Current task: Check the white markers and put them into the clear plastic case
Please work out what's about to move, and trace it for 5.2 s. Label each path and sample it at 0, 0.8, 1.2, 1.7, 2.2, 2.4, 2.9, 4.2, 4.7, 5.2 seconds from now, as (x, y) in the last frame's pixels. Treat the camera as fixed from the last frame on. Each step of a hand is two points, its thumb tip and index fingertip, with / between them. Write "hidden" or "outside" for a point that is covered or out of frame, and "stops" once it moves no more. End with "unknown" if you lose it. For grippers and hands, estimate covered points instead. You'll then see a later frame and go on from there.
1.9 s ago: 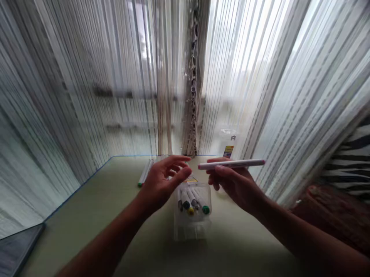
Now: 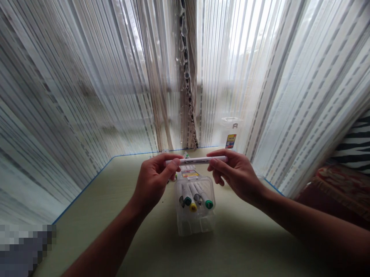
left hand: (182, 160)/(184, 159) (180, 159)/(183, 158) (185, 162)/(185, 160) (179, 157)/(183, 158) (184, 160)/(184, 159) (185, 162)/(183, 158) (181, 162)/(181, 157) (184, 166)/(181, 166) (182, 166)/(180, 162) (183, 165)/(180, 163)
right hand: (211, 160)/(207, 158) (214, 155)/(208, 156) (210, 160)/(206, 157) (216, 154)/(207, 157) (211, 160)/(207, 158) (210, 162)/(206, 158) stops

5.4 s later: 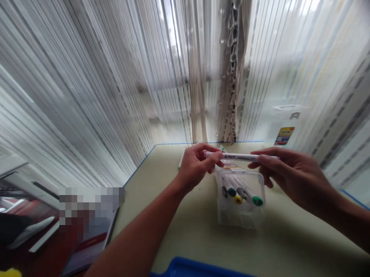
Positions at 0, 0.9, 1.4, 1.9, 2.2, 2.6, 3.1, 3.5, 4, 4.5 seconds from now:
white marker with pink ends: (238, 157) (239, 154) (239, 154) (242, 153) (242, 152) (242, 149) (237, 150) (240, 155) (240, 150) (241, 154)
left hand: (227, 154)/(221, 156) (225, 154)/(222, 151) (223, 153)/(225, 153) (218, 151)/(224, 149) (220, 154)/(223, 147) (213, 149)/(222, 145) (217, 148)/(220, 148) (231, 160)/(223, 155) (219, 147)/(222, 147) (228, 156)/(224, 153)
right hand: (258, 156)/(252, 156) (257, 158)/(250, 153) (264, 152)/(257, 155) (265, 150)/(254, 150) (264, 153)/(255, 149) (277, 146)/(258, 144) (265, 148)/(255, 147) (258, 157)/(254, 155) (270, 143)/(256, 146) (259, 154)/(257, 151)

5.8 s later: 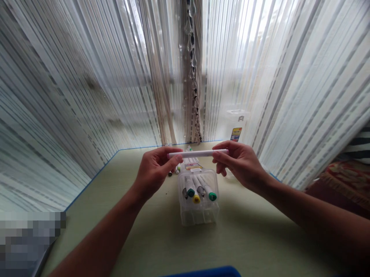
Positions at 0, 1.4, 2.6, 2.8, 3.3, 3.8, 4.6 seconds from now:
left hand: (186, 159)/(184, 154) (188, 163)/(185, 158) (185, 160)/(184, 159) (187, 164)/(183, 163) (181, 158)/(185, 156) (178, 155)/(183, 154) (182, 159)/(185, 158)
right hand: (213, 154)/(213, 152) (211, 158)/(214, 158) (213, 155)/(210, 156) (209, 160)/(210, 160) (215, 151)/(211, 153) (218, 149)/(210, 150) (213, 153)/(210, 155)

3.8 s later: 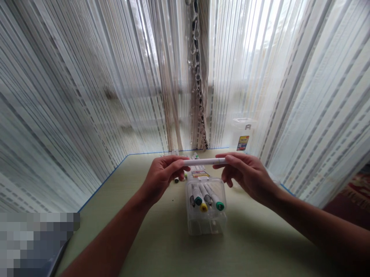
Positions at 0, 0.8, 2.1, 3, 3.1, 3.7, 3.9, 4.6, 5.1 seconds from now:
left hand: (186, 162)/(190, 161) (189, 166)/(193, 164) (183, 159)/(191, 157) (195, 167)/(191, 165) (195, 167)/(192, 164) (184, 158)/(190, 158) (195, 167)/(191, 166) (182, 159)/(190, 158) (183, 159)/(190, 159)
right hand: (225, 157)/(217, 158) (220, 161)/(217, 162) (227, 153)/(217, 154) (217, 164)/(214, 162) (217, 164)/(214, 163) (225, 155)/(216, 158) (216, 166)/(215, 165) (227, 153)/(217, 154) (223, 154)/(216, 157)

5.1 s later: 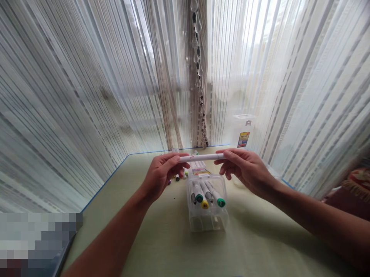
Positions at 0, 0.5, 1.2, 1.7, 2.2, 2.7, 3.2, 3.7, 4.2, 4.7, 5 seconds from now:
left hand: (183, 158)/(190, 157) (195, 167)/(193, 164) (183, 156)/(190, 157) (195, 167)/(193, 164) (186, 158)/(189, 157) (184, 157)/(188, 157) (189, 160)/(189, 158) (187, 159)/(188, 159) (195, 167)/(190, 166) (191, 163)/(190, 162) (182, 156)/(187, 156)
right hand: (223, 152)/(217, 155) (215, 164)/(216, 166) (224, 151)/(215, 155) (215, 166)/(216, 163) (222, 152)/(217, 156) (219, 158)/(216, 156) (220, 153)/(219, 166) (218, 159)/(216, 159) (214, 163)/(214, 162) (219, 160)/(214, 159) (221, 154)/(216, 157)

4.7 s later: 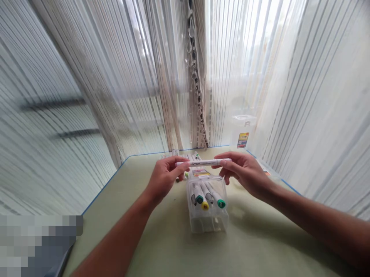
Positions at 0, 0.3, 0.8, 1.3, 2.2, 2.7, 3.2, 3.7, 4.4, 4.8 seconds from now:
white marker with pink ends: (203, 162) (201, 159) (205, 161) (205, 161) (199, 161) (200, 162) (200, 162) (199, 160) (182, 157) (196, 157)
left hand: (191, 164)/(191, 164) (183, 157)/(187, 158) (188, 160)/(188, 163) (186, 159)/(187, 161) (190, 165)/(188, 157) (190, 168)/(190, 157) (179, 159)/(193, 156) (182, 157)/(189, 157) (168, 155)/(169, 156) (176, 155)/(178, 156)
right hand: (219, 162)/(214, 161) (221, 156)/(216, 159) (225, 152)/(220, 168) (223, 153)/(221, 171) (212, 166)/(210, 165) (213, 166)/(210, 166) (213, 165)/(210, 166) (214, 164)/(212, 164) (226, 156)/(215, 156) (224, 163)/(217, 155)

